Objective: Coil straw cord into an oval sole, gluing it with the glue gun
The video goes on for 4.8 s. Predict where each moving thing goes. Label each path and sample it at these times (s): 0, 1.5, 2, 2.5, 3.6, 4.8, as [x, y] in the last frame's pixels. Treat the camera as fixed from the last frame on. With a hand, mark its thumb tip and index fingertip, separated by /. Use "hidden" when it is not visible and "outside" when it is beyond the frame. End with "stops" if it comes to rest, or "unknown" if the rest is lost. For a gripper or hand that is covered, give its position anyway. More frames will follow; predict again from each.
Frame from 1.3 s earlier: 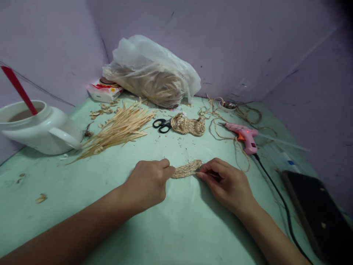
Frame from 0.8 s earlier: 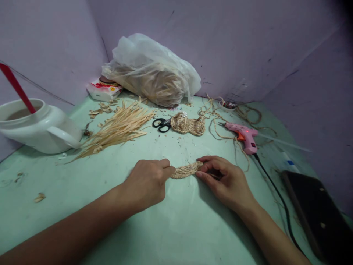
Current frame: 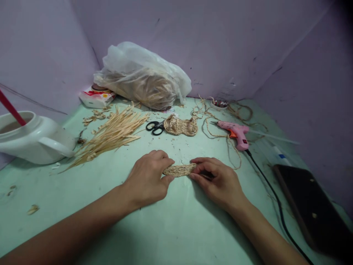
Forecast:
left hand: [170, 176]/[174, 168] [174, 173]/[179, 172] [173, 173]/[178, 171] [179, 174]/[182, 171] [158, 164]/[162, 161] [171, 166]/[175, 161]
right hand: [192, 173]/[193, 175] [201, 170]/[200, 171] [201, 169]/[192, 164] [201, 171]/[192, 166] [180, 173]/[177, 168] [187, 173]/[183, 163]

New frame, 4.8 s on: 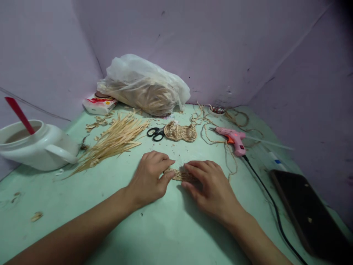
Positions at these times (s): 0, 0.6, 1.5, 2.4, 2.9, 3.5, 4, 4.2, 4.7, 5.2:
narrow oval coiled straw sole: [180, 175] [194, 177] stops
left hand: [172, 172]/[176, 166] [192, 179]/[195, 178] [191, 178]/[196, 178] [187, 179]/[191, 178] [187, 179]/[191, 180] stops
right hand: [187, 179]/[183, 169] [204, 179]/[199, 178] [200, 184]/[201, 185] [200, 187]/[202, 186] [208, 186]/[208, 188] [210, 184]/[205, 186] [208, 182]/[205, 183] [206, 181]/[204, 182] [215, 189]/[207, 191] [203, 184]/[203, 184]

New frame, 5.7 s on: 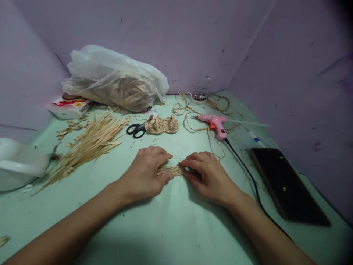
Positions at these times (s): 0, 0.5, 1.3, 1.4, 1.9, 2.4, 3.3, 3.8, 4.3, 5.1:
narrow oval coiled straw sole: [171, 171] [162, 170] [165, 169] [167, 169] [168, 167] [168, 167] [161, 169] [164, 169] [167, 169] [177, 170]
left hand: [168, 171]/[172, 161] [151, 174]/[155, 167] [157, 171]/[162, 170] [158, 169]/[163, 172] [157, 170]/[163, 176] [157, 171]/[163, 175] [143, 159]/[151, 159] [145, 160]/[152, 159] [160, 172]/[165, 167] [166, 173]/[171, 169]
right hand: [185, 173]/[178, 167] [165, 175]/[164, 169] [167, 173]/[164, 170] [168, 173]/[164, 171] [171, 171]/[167, 166] [170, 171]/[167, 165] [170, 173]/[163, 161] [170, 175]/[165, 154] [172, 174]/[166, 154] [189, 178]/[184, 167]

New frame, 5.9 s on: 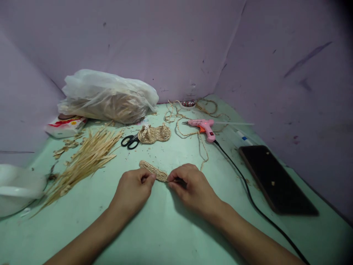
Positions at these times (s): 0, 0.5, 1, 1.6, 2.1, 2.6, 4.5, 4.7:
narrow oval coiled straw sole: [154, 172] [151, 173] [145, 168] [148, 170] [143, 165] hidden [137, 164] [138, 164]
pink hot glue gun: [205, 127] [205, 127] [205, 127] [203, 124] [190, 136] [197, 161] [193, 164] [194, 163]
long twisted straw cord: [203, 158] [198, 154] [188, 139] stops
left hand: [155, 176]/[150, 188] [154, 178]/[157, 185] [150, 176]/[148, 178] [154, 177]/[151, 181] [147, 170]/[145, 174] unknown
right hand: [172, 183]/[169, 185] [168, 182]/[166, 182] [198, 148]/[199, 142] [203, 128]/[205, 128] [192, 154]/[186, 150] [195, 175]/[188, 167] [194, 178]/[187, 174] [195, 179]/[188, 174]

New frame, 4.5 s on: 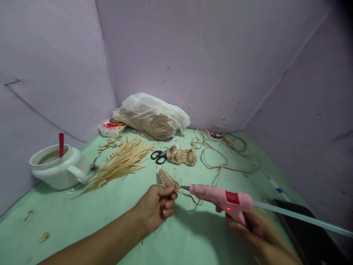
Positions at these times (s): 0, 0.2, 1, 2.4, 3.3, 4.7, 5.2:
narrow oval coiled straw sole: [169, 180] [170, 180] [174, 180] [179, 187] [182, 188] [183, 192] [184, 193]
pink hot glue gun: [226, 200] [228, 200] [226, 203] [229, 197] [232, 195] [235, 191] [235, 190]
right hand: [227, 216]/[217, 209] [228, 217]/[218, 209] [228, 219]/[218, 210] [228, 217]/[218, 209] [231, 214]/[221, 208] [233, 210]/[228, 209] [233, 210]/[228, 208]

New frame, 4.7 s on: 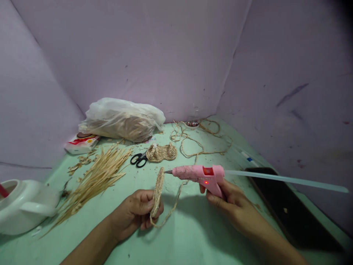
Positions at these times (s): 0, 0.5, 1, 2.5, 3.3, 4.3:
narrow oval coiled straw sole: [158, 193] [158, 194] [159, 196] [159, 197] [153, 188] [151, 189]
pink hot glue gun: [203, 177] [204, 175] [204, 175] [210, 143] [204, 154] [204, 154]
long twisted straw cord: [196, 159] [196, 159] [196, 159] [196, 159] [187, 172] [191, 176]
left hand: [157, 203]/[153, 214] [156, 206]/[153, 217] [158, 207]/[155, 220] [157, 210]/[155, 221] [157, 200]/[146, 206] [156, 200]/[143, 206]
right hand: [206, 195]/[203, 194] [207, 194]/[204, 193] [207, 193]/[204, 192] [210, 147]/[211, 148] [165, 219]/[165, 213] [167, 214]/[166, 216]

